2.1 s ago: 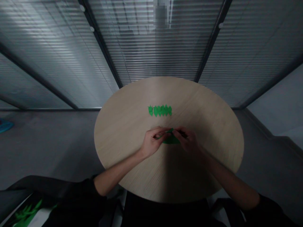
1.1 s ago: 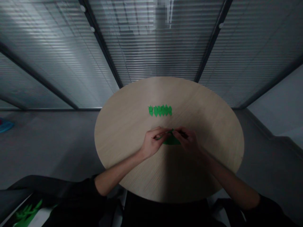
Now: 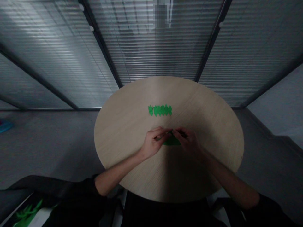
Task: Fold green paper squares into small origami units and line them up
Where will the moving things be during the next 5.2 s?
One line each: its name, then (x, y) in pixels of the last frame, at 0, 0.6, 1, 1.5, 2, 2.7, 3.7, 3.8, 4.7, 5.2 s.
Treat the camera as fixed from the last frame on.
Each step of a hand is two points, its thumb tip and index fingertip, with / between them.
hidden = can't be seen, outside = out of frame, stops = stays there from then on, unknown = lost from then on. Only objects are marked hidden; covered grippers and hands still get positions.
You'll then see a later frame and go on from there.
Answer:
left hand: (170, 134)/(173, 130) (170, 135)/(173, 131) (172, 135)/(169, 137) (172, 137)/(169, 140) (170, 147)/(171, 144) (178, 162)/(171, 145) (182, 169)/(177, 150) (183, 166)/(175, 146) (176, 164)/(169, 146) (181, 166)/(172, 147)

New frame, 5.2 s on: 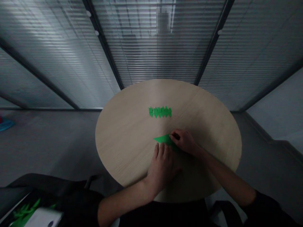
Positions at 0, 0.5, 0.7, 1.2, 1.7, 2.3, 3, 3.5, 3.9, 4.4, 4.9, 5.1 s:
green origami paper: (167, 139) (167, 140) (167, 140) (167, 140) (168, 141) (167, 140) (169, 136) (169, 135) (166, 134) (168, 134) stops
left hand: (180, 167)/(171, 148) (180, 169)/(171, 150) (175, 167)/(169, 147) (172, 167)/(164, 145) (172, 165)/(164, 145) (181, 174)/(177, 153) (173, 149)/(167, 133) (168, 137)/(165, 128) (162, 131)/(159, 127) (159, 140)/(164, 131) (164, 138)/(165, 133) (165, 138)/(161, 124)
right hand: (171, 136)/(171, 138) (170, 136)/(171, 138) (170, 136)/(171, 138) (170, 136)/(171, 138) (170, 136)/(171, 138) (170, 136)/(171, 138) (170, 132)/(173, 135) (174, 132)/(177, 135) (176, 133)/(173, 134) (177, 139)/(172, 135) (172, 137)/(174, 125) (170, 138)/(172, 133)

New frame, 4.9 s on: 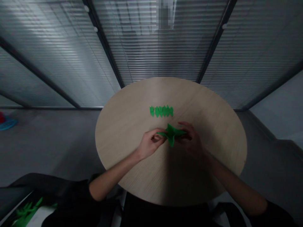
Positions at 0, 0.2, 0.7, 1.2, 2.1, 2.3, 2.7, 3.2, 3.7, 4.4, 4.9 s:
green origami paper: (170, 134) (170, 132) (170, 131) (170, 131) (170, 137) (170, 138) (169, 135) (168, 138) (170, 140) stops
left hand: (166, 138)/(167, 134) (166, 139)/(162, 124) (171, 138)/(168, 138) (169, 139)/(168, 142) (169, 147)/(166, 147) (169, 143)/(165, 147) (170, 140)/(168, 147) (173, 141)/(169, 144) (173, 140)/(169, 145) (172, 139)/(169, 143) (171, 136)/(169, 142)
right hand: (174, 138)/(176, 125) (172, 139)/(173, 133) (171, 137)/(170, 138) (171, 139)/(170, 141) (171, 143)/(172, 145) (171, 146)/(172, 146) (171, 142)/(168, 140) (170, 138)/(174, 141) (173, 135)/(175, 139) (173, 135)/(176, 140) (171, 136)/(173, 141)

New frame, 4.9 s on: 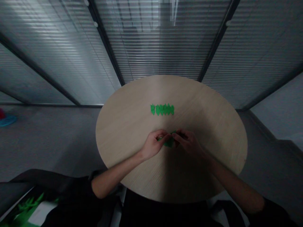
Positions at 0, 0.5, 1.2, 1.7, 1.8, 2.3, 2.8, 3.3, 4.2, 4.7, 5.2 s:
green origami paper: (169, 139) (168, 137) (168, 137) (169, 143) (170, 143) (170, 142) (170, 135) (172, 135) (173, 132) (172, 133) (175, 132)
left hand: (172, 134)/(169, 140) (169, 132)/(168, 137) (169, 132)/(167, 138) (173, 136)/(169, 142) (173, 136)/(169, 142) (172, 137)/(169, 143) (172, 134)/(168, 137) (173, 136)/(169, 139) (166, 128)/(165, 130) (175, 138)/(169, 139) (171, 134)/(170, 142)
right hand: (171, 134)/(173, 139) (166, 142)/(169, 147) (167, 140)/(170, 147) (173, 134)/(175, 140) (172, 134)/(175, 141) (173, 132)/(175, 142) (169, 139)/(171, 141) (169, 140)/(170, 144) (172, 135)/(175, 141) (171, 137)/(171, 141) (172, 135)/(172, 141)

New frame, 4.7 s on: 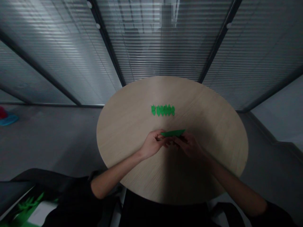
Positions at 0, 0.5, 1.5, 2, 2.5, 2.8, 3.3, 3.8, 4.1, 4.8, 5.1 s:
left hand: (175, 139)/(169, 140) (171, 135)/(171, 143) (170, 131)/(165, 135) (171, 136)/(167, 133) (170, 138)/(173, 137) (169, 136)/(174, 138) (173, 140)/(170, 133) (174, 139)/(170, 133) (173, 137)/(170, 143) (173, 135)/(169, 142) (174, 137)/(170, 143)
right hand: (171, 138)/(171, 142) (172, 136)/(172, 142) (172, 135)/(174, 142) (172, 135)/(174, 140) (175, 135)/(174, 138) (175, 136)/(174, 139) (175, 134)/(174, 138) (175, 132)/(174, 137) stops

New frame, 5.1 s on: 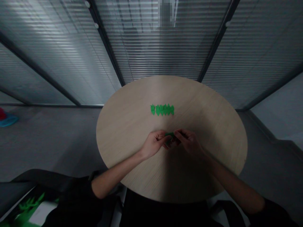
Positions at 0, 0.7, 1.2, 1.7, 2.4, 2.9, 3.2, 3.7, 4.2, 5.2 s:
green origami paper: (170, 136) (170, 139) (169, 141) (169, 143) (170, 137) (170, 140) (171, 140) (169, 138) (169, 136) (168, 134)
left hand: (173, 137)/(170, 142) (173, 135)/(170, 143) (172, 135)/(169, 144) (173, 136)/(169, 145) (174, 140)/(170, 148) (174, 143)/(168, 152) (175, 142)/(171, 150) (173, 138)/(169, 144) (172, 135)/(167, 143) (166, 129)/(163, 142)
right hand: (173, 131)/(172, 137) (173, 132)/(173, 138) (172, 133)/(173, 139) (171, 135)/(172, 139) (172, 133)/(173, 137) (170, 137)/(173, 143) (171, 136)/(175, 143) (171, 136)/(174, 144) (171, 134)/(174, 142) (170, 137)/(173, 146)

